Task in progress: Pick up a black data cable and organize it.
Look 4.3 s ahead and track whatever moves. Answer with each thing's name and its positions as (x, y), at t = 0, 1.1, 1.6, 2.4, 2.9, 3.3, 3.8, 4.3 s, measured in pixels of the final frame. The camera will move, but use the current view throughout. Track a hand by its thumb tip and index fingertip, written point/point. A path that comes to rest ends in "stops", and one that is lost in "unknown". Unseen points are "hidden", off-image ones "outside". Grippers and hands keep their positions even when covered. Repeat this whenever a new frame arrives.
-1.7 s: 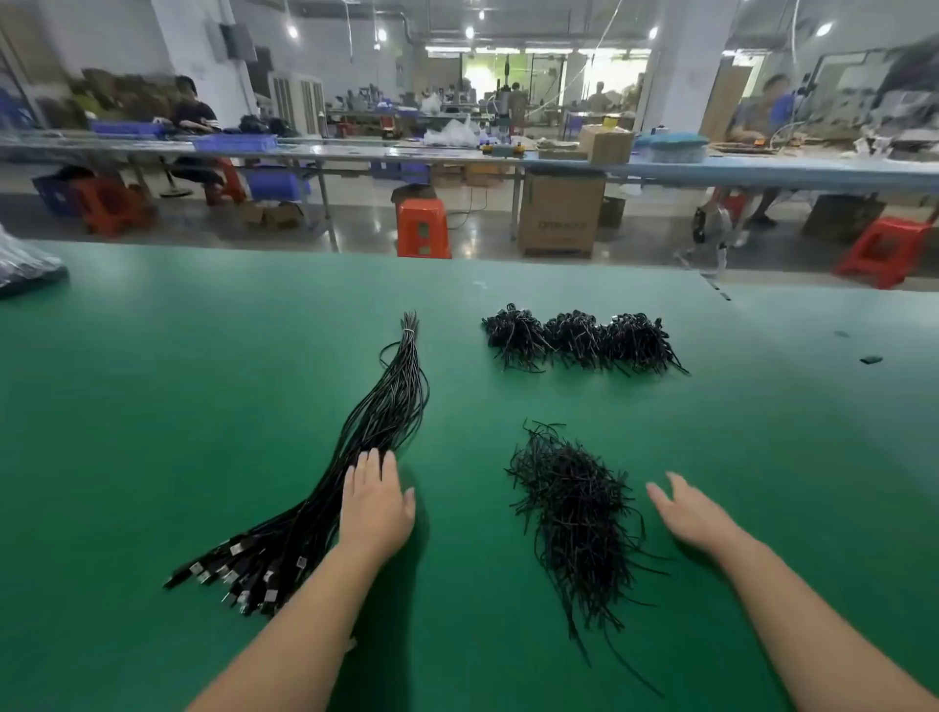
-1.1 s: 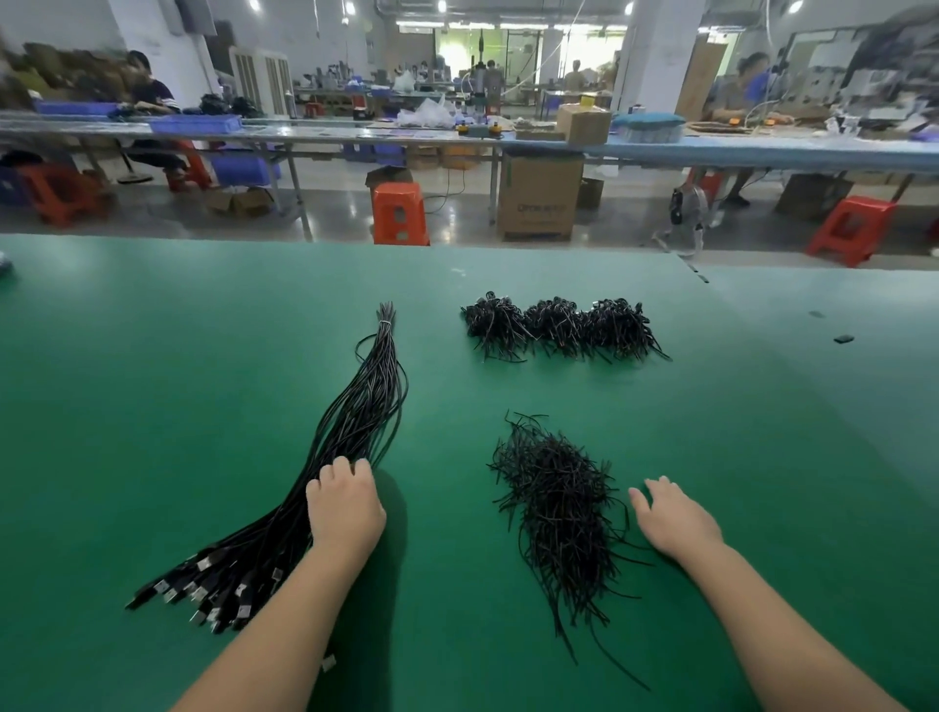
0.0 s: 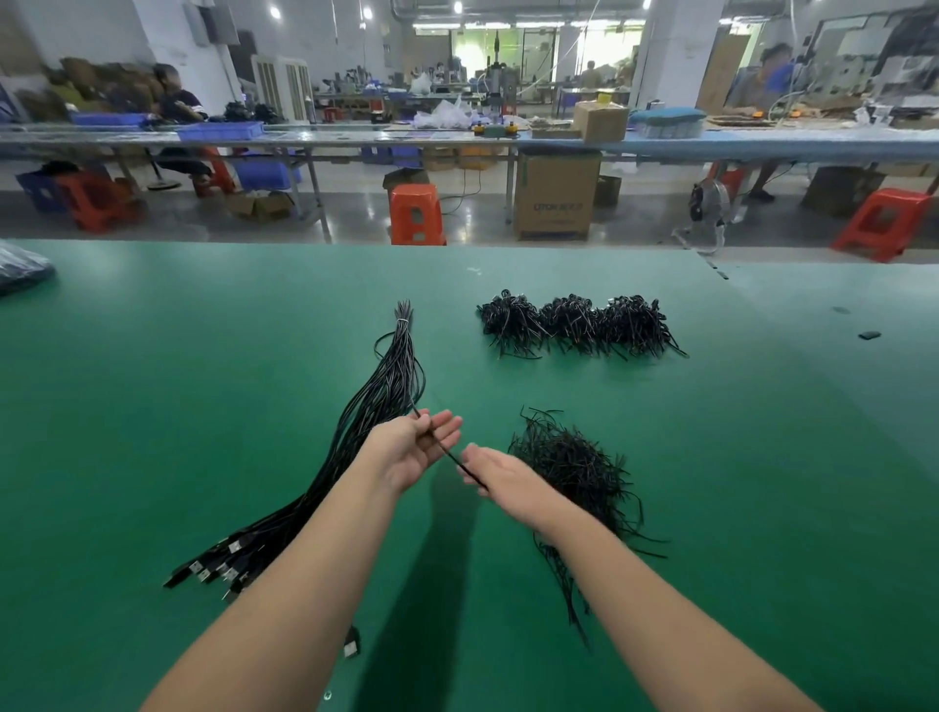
black USB cable: (452, 457) (465, 463) (436, 552) (458, 528) (505, 520) (498, 454) (485, 449) (458, 426)
left hand: (428, 423)/(429, 417) (447, 478)/(446, 482) (490, 461)/(459, 441) (473, 378)/(496, 397) (482, 429)/(486, 489) (457, 413)/(478, 431) (472, 429)/(488, 473) (438, 398)/(465, 402)
right hand: (463, 451)/(451, 466) (616, 339)/(594, 349) (560, 378)/(550, 375) (496, 410)/(464, 444) (463, 443)/(477, 480) (487, 428)/(493, 460) (488, 430)/(496, 460) (471, 420)/(485, 449)

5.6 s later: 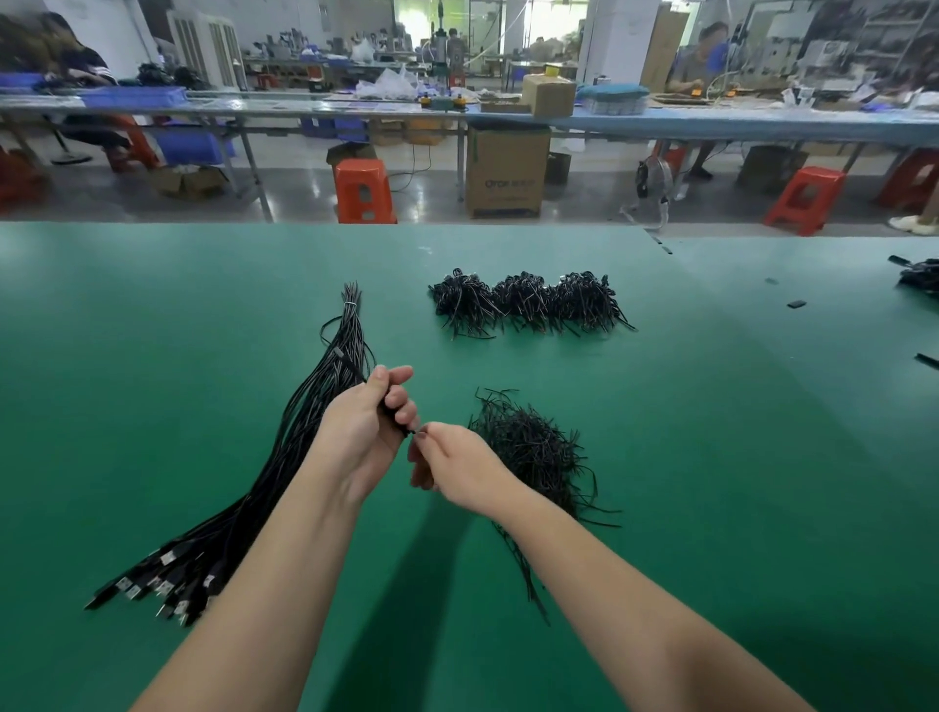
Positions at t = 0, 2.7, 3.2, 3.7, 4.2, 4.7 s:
black USB cable: (393, 415) hidden hidden (410, 489) (402, 486) (402, 485)
black twist tie: hidden hidden hidden (432, 389) (401, 485) (396, 493)
left hand: (383, 368)/(410, 376) (469, 477)/(469, 486) (468, 478)/(473, 481) (416, 404)/(420, 404) (395, 486)/(404, 489) (386, 497)/(384, 498)

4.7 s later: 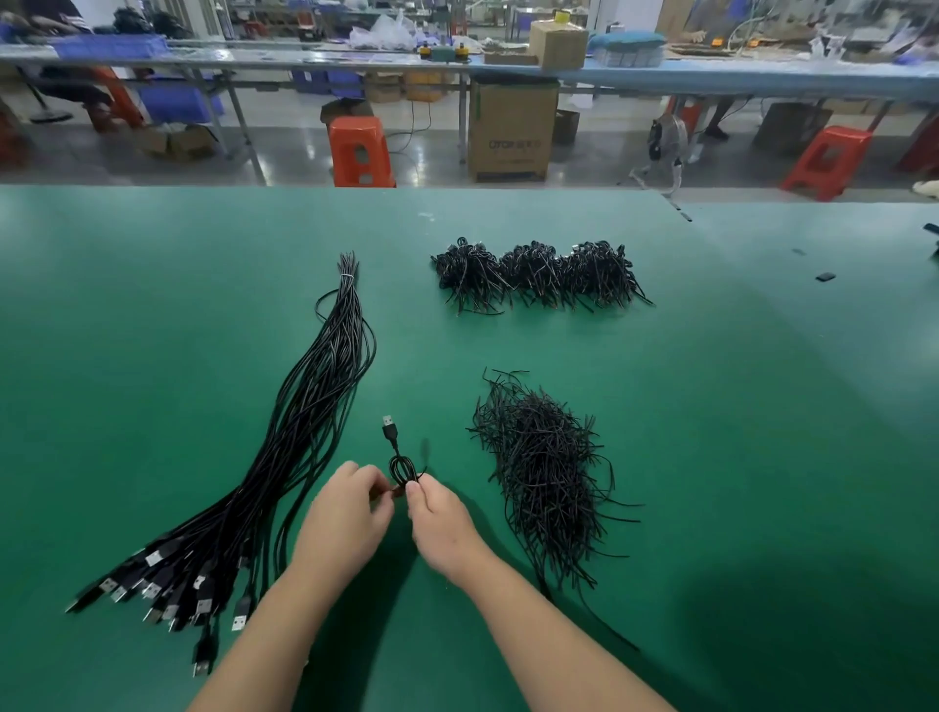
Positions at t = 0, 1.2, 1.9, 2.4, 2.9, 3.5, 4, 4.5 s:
black USB cable: (406, 479) (391, 504) (410, 499) (417, 501) (423, 486) (422, 489) (409, 469) (411, 426)
black twist tie: (399, 487) (386, 498) hidden hidden (419, 479) (417, 485) (397, 466) (403, 434)
left hand: (388, 491)/(387, 493) (388, 479)/(401, 487) (407, 466)/(408, 471) (399, 469)/(402, 476) (411, 477)/(412, 480) (408, 480)/(408, 480) (391, 470)/(393, 479) (408, 444)/(412, 451)
right hand: (410, 482)/(415, 512) (386, 509)/(397, 527) (400, 492)/(408, 515) (401, 503)/(402, 522) (420, 479)/(401, 490) (416, 485)/(403, 488) (422, 475)/(415, 447) (415, 436)/(402, 423)

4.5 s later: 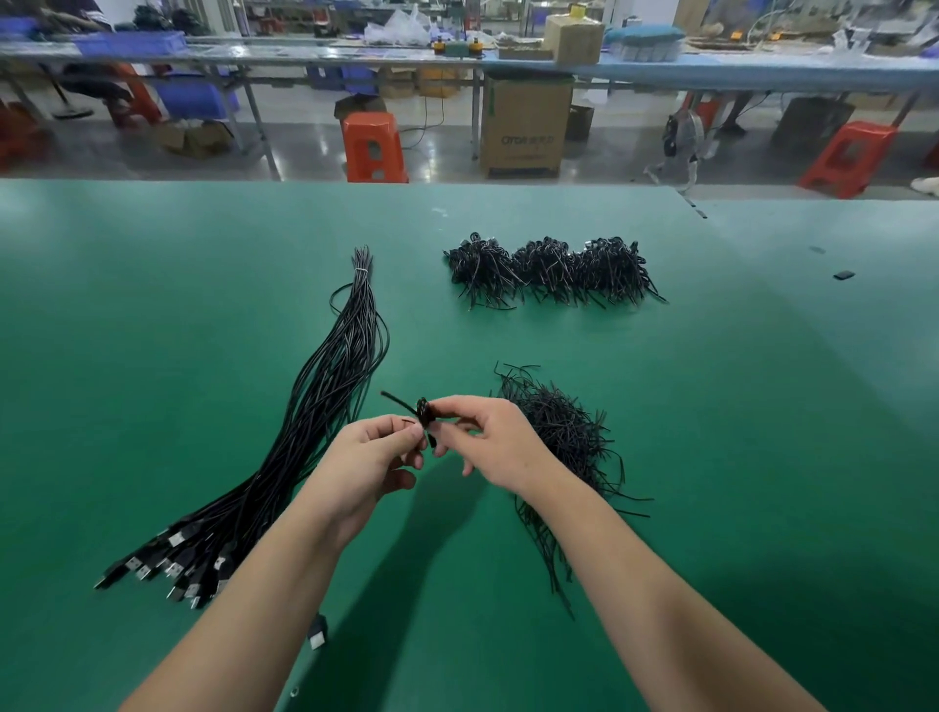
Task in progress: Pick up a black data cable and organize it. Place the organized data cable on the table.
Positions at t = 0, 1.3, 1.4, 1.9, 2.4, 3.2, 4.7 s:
black USB cable: (425, 415) (439, 430) (438, 421) (446, 438) (450, 443) (459, 456) (694, 420)
black twist tie: (418, 423) (429, 427) (423, 423) (440, 436) (443, 436) (453, 453) hidden
left hand: (422, 433)/(427, 439) (420, 428)/(426, 438) (419, 427)/(423, 436) (423, 436)/(431, 447) (416, 437)/(427, 447) (444, 447)/(411, 429) (390, 456)/(374, 434)
right hand: (429, 426)/(417, 413) (455, 419)/(435, 396) (440, 437)/(423, 409) (453, 415)/(441, 406) (446, 423)/(431, 442) (456, 450)/(433, 446) (680, 410)/(709, 425)

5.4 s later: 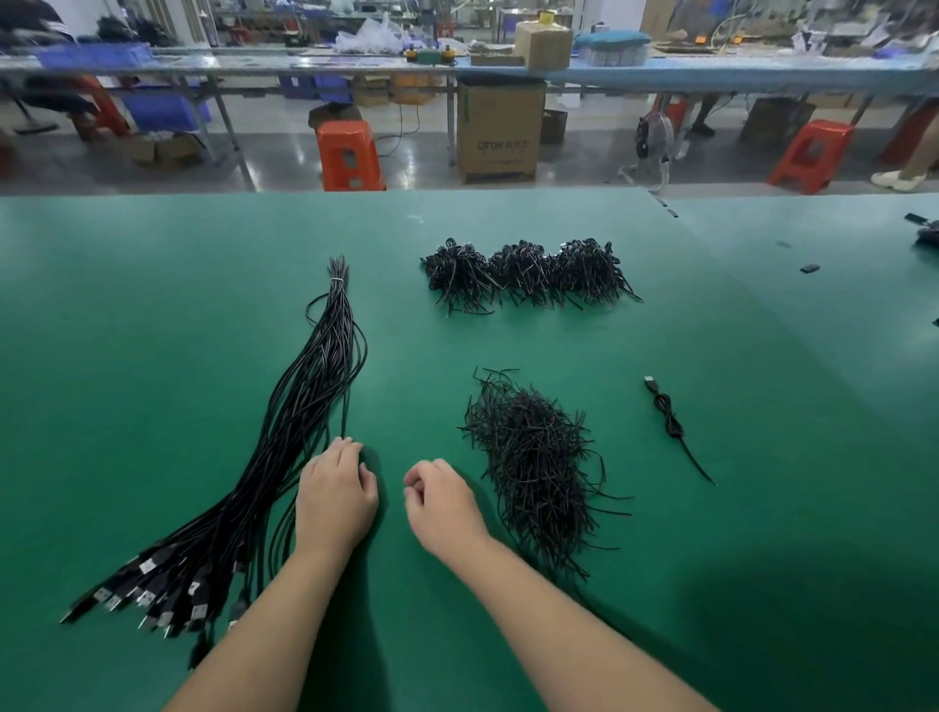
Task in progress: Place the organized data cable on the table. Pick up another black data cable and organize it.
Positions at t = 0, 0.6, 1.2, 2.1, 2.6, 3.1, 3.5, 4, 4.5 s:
black USB cable: (346, 426) (346, 456) (387, 450) (424, 404) (442, 491) (425, 534) (419, 554) (437, 518) (450, 518)
left hand: (358, 482)/(357, 462) (323, 481)/(324, 466) (343, 423)/(346, 422) (387, 446)/(379, 463) (416, 448)/(392, 390) (424, 386)/(409, 413) (425, 387)/(423, 424) (386, 347)/(424, 331) (373, 355)/(425, 362)
right hand: (412, 485)/(408, 484) (415, 490)/(408, 488) (417, 475)/(413, 491) (547, 277)/(527, 283) (479, 333)/(472, 372) (447, 350)/(438, 336) (422, 368)/(409, 353) (416, 376)/(394, 410) (408, 403)/(409, 438)

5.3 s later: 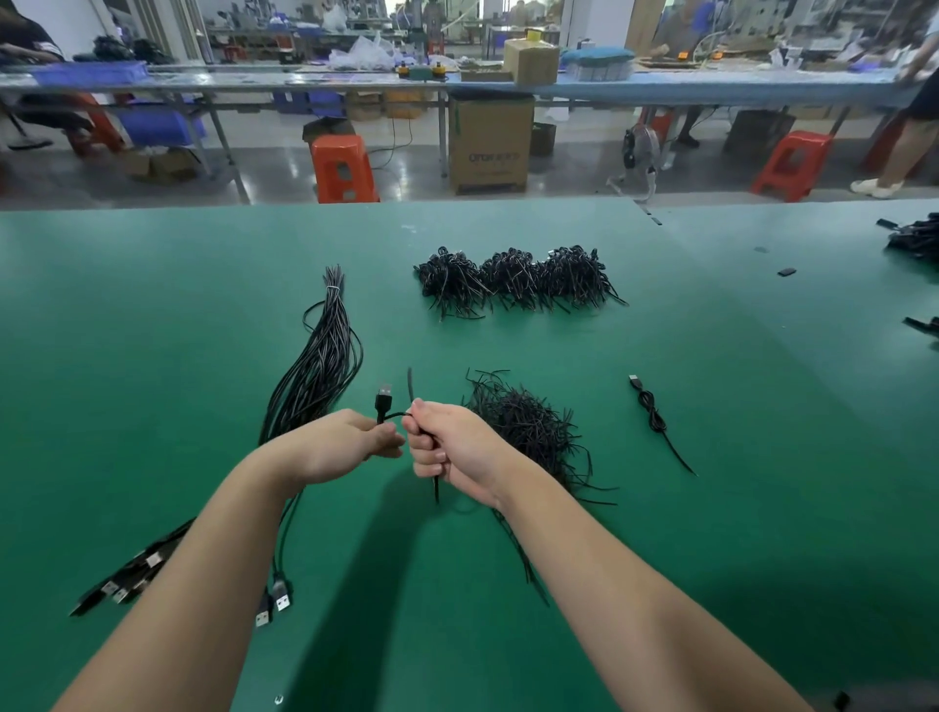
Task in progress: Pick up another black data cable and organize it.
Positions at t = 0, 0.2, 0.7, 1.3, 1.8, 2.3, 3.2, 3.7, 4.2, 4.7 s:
black USB cable: (415, 426) (405, 418) (372, 428) (384, 398) (376, 392) (401, 389) (398, 421) (411, 428) (403, 429) (389, 455)
left hand: (391, 426)/(402, 444) (384, 390)/(412, 399) (361, 347)/(388, 378) (353, 358)/(384, 356) (374, 337)/(402, 361) (393, 393)/(412, 416) (393, 376)/(409, 392) (408, 401)/(425, 432) (416, 411)/(392, 432) (397, 439)/(394, 450)
right hand: (412, 403)/(414, 431) (406, 400)/(408, 430) (399, 411)/(404, 436) (392, 388)/(393, 418) (411, 365)/(414, 396) (421, 367)/(415, 398) (385, 446)/(392, 420) (393, 455)/(415, 437) (409, 441)/(406, 439) (384, 468)/(377, 462)

